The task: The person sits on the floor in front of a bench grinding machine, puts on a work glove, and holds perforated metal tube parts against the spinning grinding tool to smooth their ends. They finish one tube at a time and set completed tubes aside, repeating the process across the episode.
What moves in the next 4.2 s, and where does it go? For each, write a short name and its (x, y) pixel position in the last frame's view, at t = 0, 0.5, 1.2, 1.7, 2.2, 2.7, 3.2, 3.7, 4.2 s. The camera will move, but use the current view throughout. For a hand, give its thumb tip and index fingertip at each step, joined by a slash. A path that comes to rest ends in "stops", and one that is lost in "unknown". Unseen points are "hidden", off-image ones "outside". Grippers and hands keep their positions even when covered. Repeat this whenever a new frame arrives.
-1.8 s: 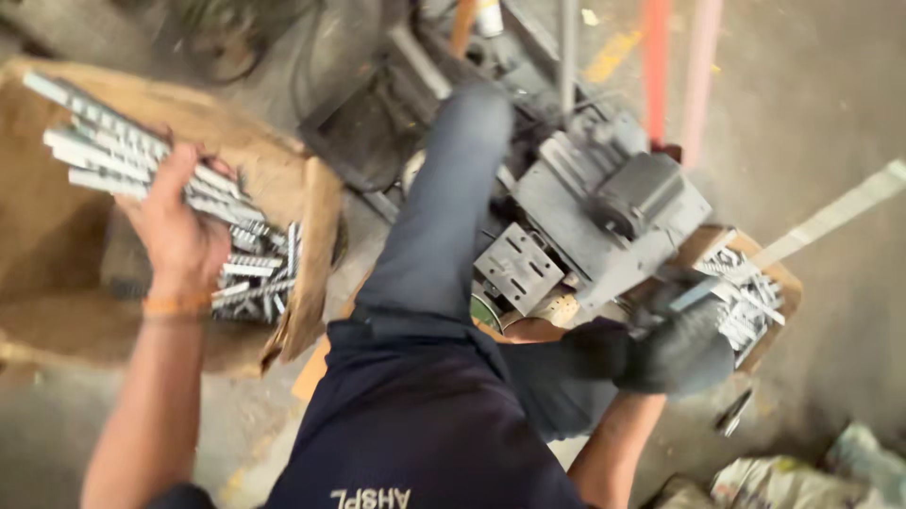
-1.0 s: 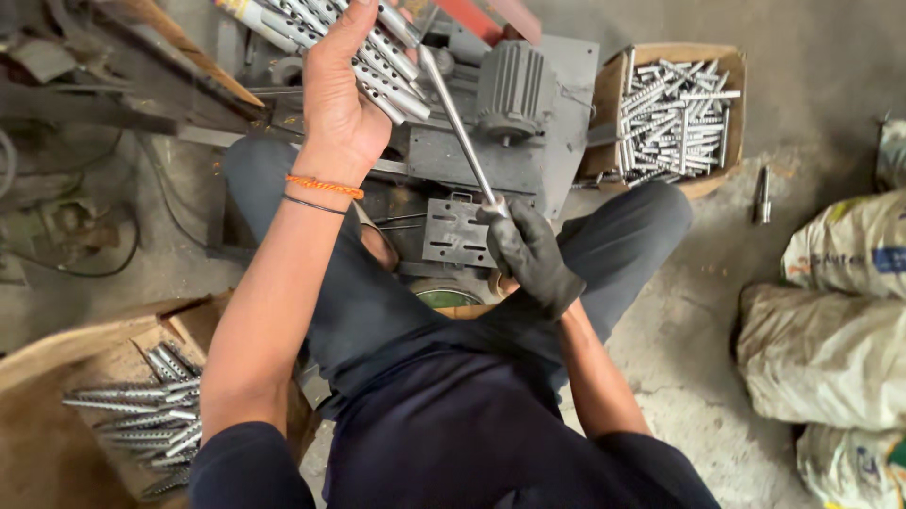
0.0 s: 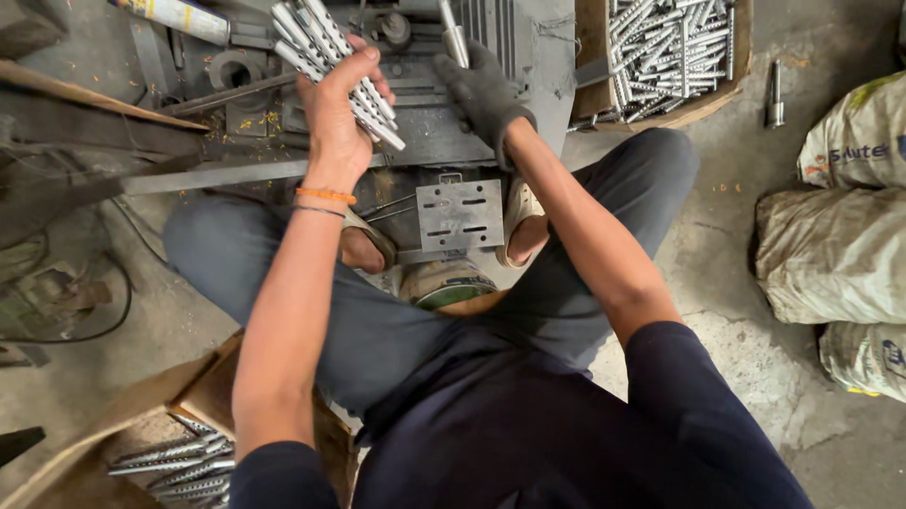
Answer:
bundle of perforated metal tubes: (337, 71) (317, 91) (306, 114) (313, 110) (309, 102) (319, 102) (331, 107) stops
steel holder rod with handle: (457, 48) (427, 71) (418, 75) (416, 55) (408, 31) (409, 19) (411, 4) (415, 10) (424, 14)
perforated metal tube: (446, 13) (419, 35) (410, 42) (413, 30) hidden hidden hidden hidden hidden
left hand: (371, 54)/(357, 45) (343, 76)/(335, 61) (326, 99)/(322, 80) (331, 92)/(326, 72) (326, 86)/(321, 71) (337, 85)/(332, 72) (349, 88)/(342, 81) (355, 96)/(347, 92) (361, 95)/(349, 77)
right hand: (435, 57)/(447, 44) (407, 86)/(417, 78) (399, 91)/(411, 87) (394, 66)/(403, 66) (380, 34)/(390, 36) (373, 9)/(386, 23) outside/(387, 17) (382, 3)/(390, 22) outside/(393, 16)

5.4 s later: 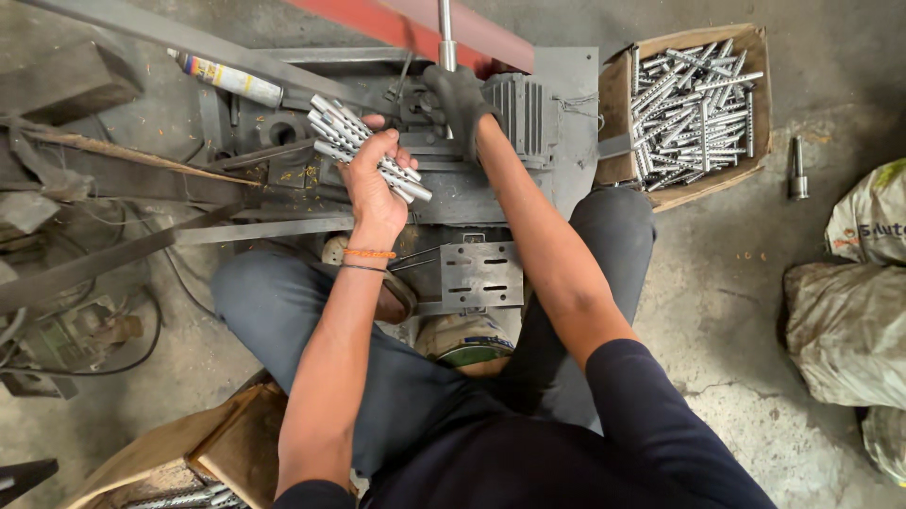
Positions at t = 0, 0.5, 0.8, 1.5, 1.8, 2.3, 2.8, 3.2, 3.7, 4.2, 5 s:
bundle of perforated metal tubes: (365, 148) (357, 152) (353, 155) (343, 166) (354, 171) (349, 127) (306, 130) (354, 175) (432, 184) (342, 161) (336, 153)
steel holder rod with handle: (449, 57) (445, 68) (450, 90) (456, 132) (461, 138) (460, 158) (577, 256) (520, 300) (513, 274) (476, 143) (467, 143)
perforated metal tube: (444, 18) (438, 20) (439, 28) (442, 65) (447, 71) (422, 122) (401, 134) (382, 146) (471, 186) (463, 91) (461, 94)
left hand: (390, 135)/(378, 121) (384, 139)/(371, 124) (382, 142)/(369, 126) (374, 152)/(358, 140) (394, 161)/(373, 151) (337, 139)/(337, 114) (342, 114)/(319, 125) (351, 115)/(361, 130) (479, 168)/(461, 165) (372, 129)/(360, 144) (368, 127)/(351, 128)
right hand: (422, 69)/(428, 85) (422, 86)/(425, 100) (419, 98)/(430, 121) (433, 152)/(448, 172) (438, 160)/(451, 178) (438, 190)/(435, 166) (571, 294)/(563, 278) (546, 329)/(525, 339) (491, 294)/(489, 286) (447, 164)/(464, 170) (447, 163)/(457, 169)

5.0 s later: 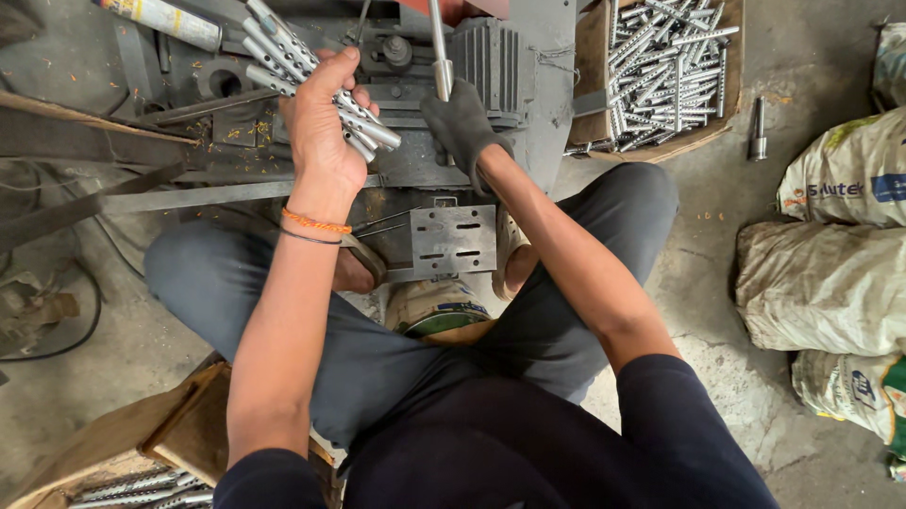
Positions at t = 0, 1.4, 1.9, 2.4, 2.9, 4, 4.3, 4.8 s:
bundle of perforated metal tubes: (317, 81) (298, 79) (303, 83) (302, 83) (296, 78) (287, 78) (287, 91) (271, 91)
steel holder rod with handle: (443, 78) outside outside outside (412, 64) (383, 21) (392, 53) (415, 57)
perforated metal tube: (436, 25) hidden hidden hidden hidden hidden (384, 19) (405, 14)
left hand: (349, 53)/(330, 55) (329, 51)/(310, 55) (331, 54)/(316, 61) (330, 54)/(314, 59) (324, 48)/(311, 55) (314, 49)/(299, 51) (313, 56)/(298, 64) (305, 62)/(281, 61)
right hand: (424, 98)/(434, 105) outside/(401, 18) (393, 5)/(399, 27) (385, 4)/(391, 25) (380, 3)/(387, 25) (358, 28)/(368, 52) (369, 69)/(379, 80) (386, 81)/(400, 97)

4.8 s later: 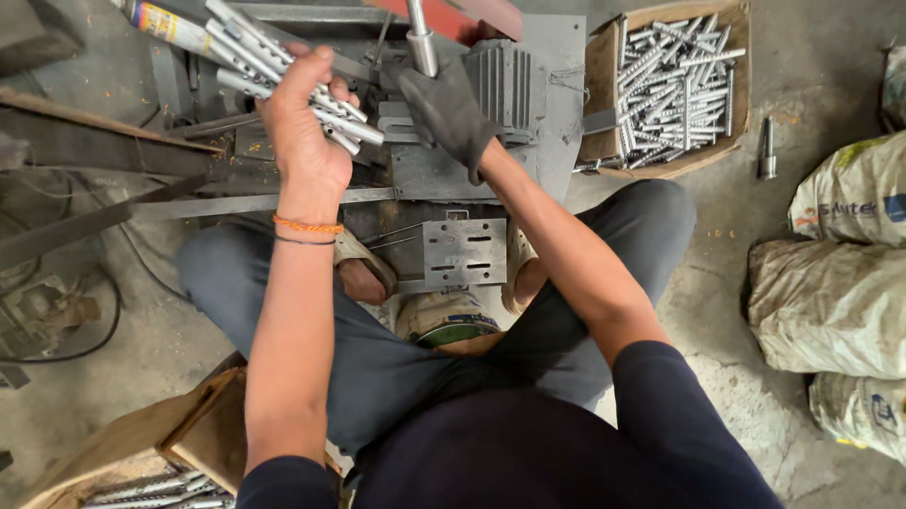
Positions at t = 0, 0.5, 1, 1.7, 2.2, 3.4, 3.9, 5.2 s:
bundle of perforated metal tubes: (290, 79) (298, 106) (294, 99) (293, 105) (229, 127) (269, 161) (288, 161) (232, 107)
steel holder rod with handle: (423, 54) (408, 128) (420, 145) (435, 172) hidden (449, 259) (409, 145) (382, 112)
perforated metal tube: (415, 14) (368, 88) (354, 77) (365, 62) hidden hidden hidden hidden
perforated metal tube: hidden hidden hidden hidden hidden (302, 130) (388, 100) (372, 50)
left hand: (322, 52)/(301, 53) (339, 72)/(320, 68) (335, 77)/(313, 58) (331, 85)/(312, 69) (199, 78)/(208, 90) (257, 112)/(259, 121) (312, 113)/(312, 128) (248, 77)/(239, 79)
right hand: (396, 76)/(409, 92) (393, 141)/(401, 126) (404, 156)/(412, 131) (409, 195)/(426, 202) (640, 196)/(638, 194) (463, 286)/(455, 277) (386, 169)/(399, 166) (361, 129)/(372, 129)

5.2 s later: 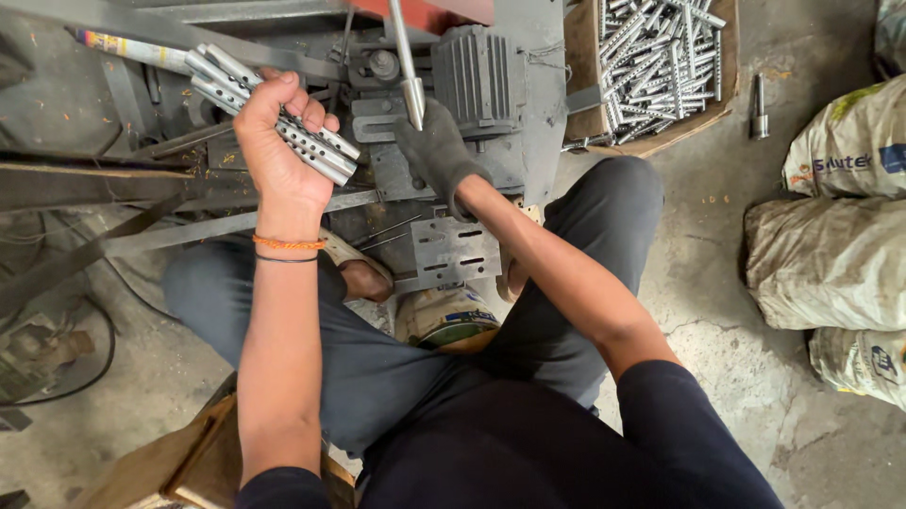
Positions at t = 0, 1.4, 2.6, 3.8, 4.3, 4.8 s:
bundle of perforated metal tubes: (272, 113) (268, 103) (266, 86) (264, 99) (271, 97) (272, 96)
steel holder rod with handle: (413, 102) (404, 85) (394, 18) stops
left hand: (287, 79)/(276, 82) (282, 66)/(270, 69) (279, 51)/(270, 60) (276, 66)/(270, 72) (291, 69)/(279, 76) (297, 66)/(279, 73)
right hand: (394, 122)/(403, 121) (380, 103)/(397, 109) (371, 34)/(378, 41) (357, 21)/(361, 38) (360, 27)/(370, 42) (360, 28)/(366, 44)

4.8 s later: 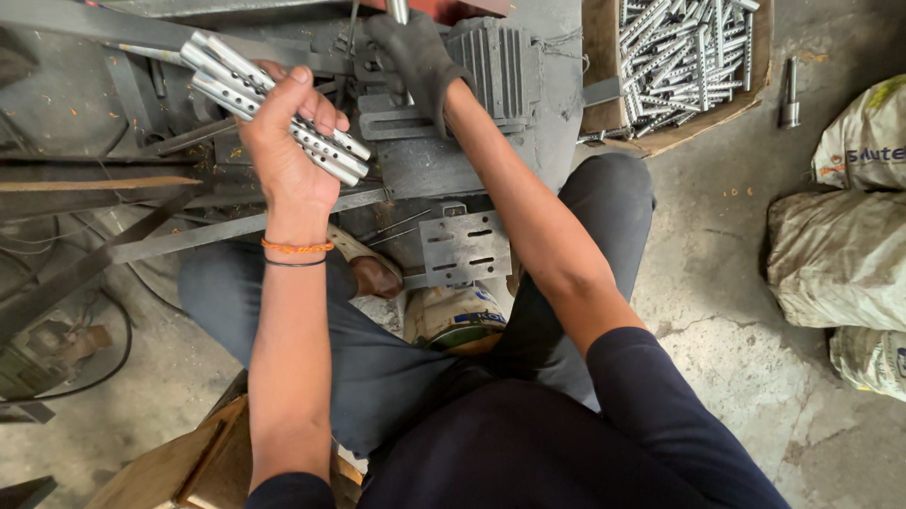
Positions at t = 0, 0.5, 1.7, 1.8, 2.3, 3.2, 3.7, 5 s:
bundle of perforated metal tubes: (275, 107) (272, 109) (268, 134) (268, 136) (319, 195) (312, 139) (320, 141) (280, 121)
steel holder rod with handle: (398, 13) (412, 73) (528, 211) (546, 216) (507, 245) (424, 116) (421, 120) (392, 20)
perforated metal tube: hidden (389, 7) (323, 99) (318, 106) (340, 139) (407, 40) (402, 36) hidden
right hand: (368, 25)/(375, 43) (393, 96)/(404, 113) (518, 247)/(535, 236) (537, 254)/(554, 249) (498, 277)/(509, 277) (402, 136)/(415, 143) (401, 144)/(413, 148) (365, 36)/(376, 54)

